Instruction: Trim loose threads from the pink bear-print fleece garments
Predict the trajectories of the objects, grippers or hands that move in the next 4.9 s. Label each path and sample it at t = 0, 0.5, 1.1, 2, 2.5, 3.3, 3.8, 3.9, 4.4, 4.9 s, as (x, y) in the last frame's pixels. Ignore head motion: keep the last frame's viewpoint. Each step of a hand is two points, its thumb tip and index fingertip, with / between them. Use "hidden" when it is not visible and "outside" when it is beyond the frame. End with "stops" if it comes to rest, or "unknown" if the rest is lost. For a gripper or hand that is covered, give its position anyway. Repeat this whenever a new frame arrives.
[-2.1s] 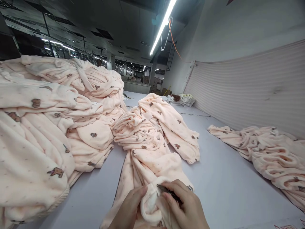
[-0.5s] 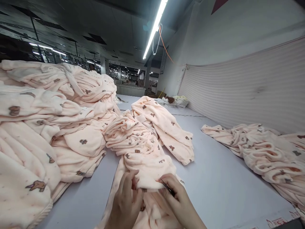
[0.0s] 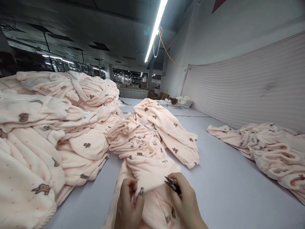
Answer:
black thread snips: (173, 185) (155, 192) (164, 176) (161, 189) (167, 183) (181, 188) (173, 190) (176, 196) (170, 201) (172, 183)
pink bear-print fleece garment: (152, 180) (151, 178) (147, 173) (151, 172) (151, 170) (158, 176) stops
left hand: (141, 192)/(138, 182) (137, 197)/(142, 203) (145, 183)/(145, 182) (150, 178)/(150, 170) (153, 178)/(150, 168) (161, 168)/(158, 161) (159, 191)/(156, 193) (162, 201)/(159, 201) (155, 199)/(156, 199) unknown
right hand: (174, 188)/(166, 182) (158, 195)/(152, 191) (166, 181)/(161, 177) (163, 192)/(158, 183) (166, 186)/(161, 181) (176, 192)/(170, 186) (164, 189)/(162, 193) (168, 195)/(163, 194) (169, 202)/(162, 198) (176, 189)/(172, 187)

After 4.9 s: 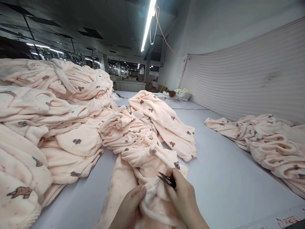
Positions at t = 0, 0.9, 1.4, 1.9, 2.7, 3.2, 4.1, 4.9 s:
black thread snips: (168, 180) (170, 191) (166, 190) (176, 190) (168, 186) (152, 206) (154, 212) (155, 196)
pink bear-print fleece garment: (151, 175) (150, 175) (149, 176) (148, 181) (145, 187) (148, 184) (149, 182) (149, 178)
right hand: (172, 186)/(168, 185) (164, 189)/(160, 188) (166, 191)/(160, 186) (168, 192)/(163, 185) (167, 189)/(164, 190) (151, 213)/(145, 203) (150, 220)/(145, 198) (153, 197)/(149, 193)

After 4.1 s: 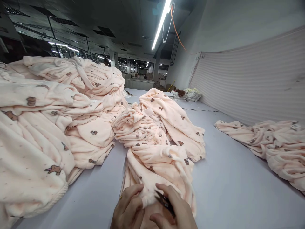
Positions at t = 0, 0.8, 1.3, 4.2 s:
black thread snips: (165, 202) (166, 187) (163, 192) (162, 207)
left hand: (139, 205)/(143, 211) (148, 179)/(151, 180) (152, 177)/(154, 171) (141, 188)/(149, 198)
right hand: (160, 208)/(156, 188) (164, 188)/(160, 185) (165, 192)/(161, 183) (159, 211)/(154, 196)

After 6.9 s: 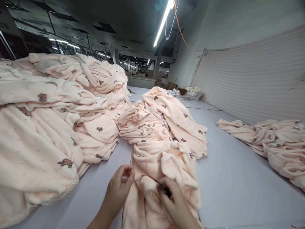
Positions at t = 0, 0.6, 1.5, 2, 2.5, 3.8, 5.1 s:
black thread snips: (165, 190) (178, 175) (164, 184) (170, 179) (163, 184) (178, 178) (185, 181)
pink bear-print fleece garment: (162, 175) (162, 170) (163, 169) (165, 167) (164, 167) (166, 169) (166, 166)
left hand: (140, 175)/(140, 173) (147, 190)/(148, 185) (149, 190)/(148, 180) (152, 173)/(161, 173) (146, 167)/(161, 167) (173, 193)/(171, 183) (163, 174)/(170, 172)
right hand: (159, 191)/(156, 192) (182, 179)/(176, 173) (162, 190)/(160, 179) (166, 183)/(164, 177) (165, 185)/(161, 179) (171, 178)/(168, 180) (178, 177)/(173, 176)

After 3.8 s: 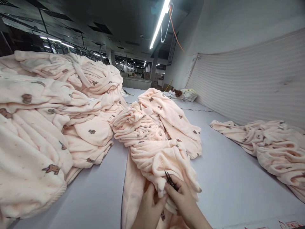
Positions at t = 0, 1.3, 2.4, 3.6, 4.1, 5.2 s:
black thread snips: (171, 181) (178, 184) (176, 196) (211, 210) (182, 215) (183, 214)
pink bear-print fleece garment: (160, 172) (159, 169) (160, 172) (167, 177) (165, 173) (164, 173)
left hand: (166, 197)/(164, 186) (156, 178)/(163, 175) (152, 186)/(154, 188) unknown
right hand: (164, 181)/(161, 183) (171, 180)/(167, 179) (176, 197)/(170, 191) (200, 206)/(195, 203) (185, 220)/(179, 206) (185, 220)/(179, 205)

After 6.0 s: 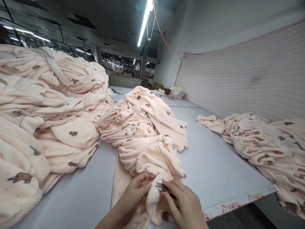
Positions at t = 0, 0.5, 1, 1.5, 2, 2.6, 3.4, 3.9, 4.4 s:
black thread snips: (165, 189) (164, 191) (165, 198) (148, 198) (164, 184) (161, 181) (154, 185) (153, 180) (153, 186)
pink bear-print fleece garment: (150, 165) (150, 164) (150, 165) (147, 172) (149, 167) stops
left hand: (153, 182)/(155, 178) (157, 174)/(157, 171) (157, 165)/(159, 163) (120, 207)/(116, 199) (132, 199)/(133, 188) (137, 186)/(145, 189) (130, 168)/(139, 164) (137, 190)/(142, 167) (125, 175)/(124, 179)
right hand: (166, 190)/(162, 183) (165, 194)/(161, 185) (156, 204)/(154, 192) (139, 196)/(139, 202) (157, 181)/(156, 182) (157, 180)/(156, 183) (148, 188)/(149, 181) (145, 183)/(145, 181) (145, 185)/(147, 187)

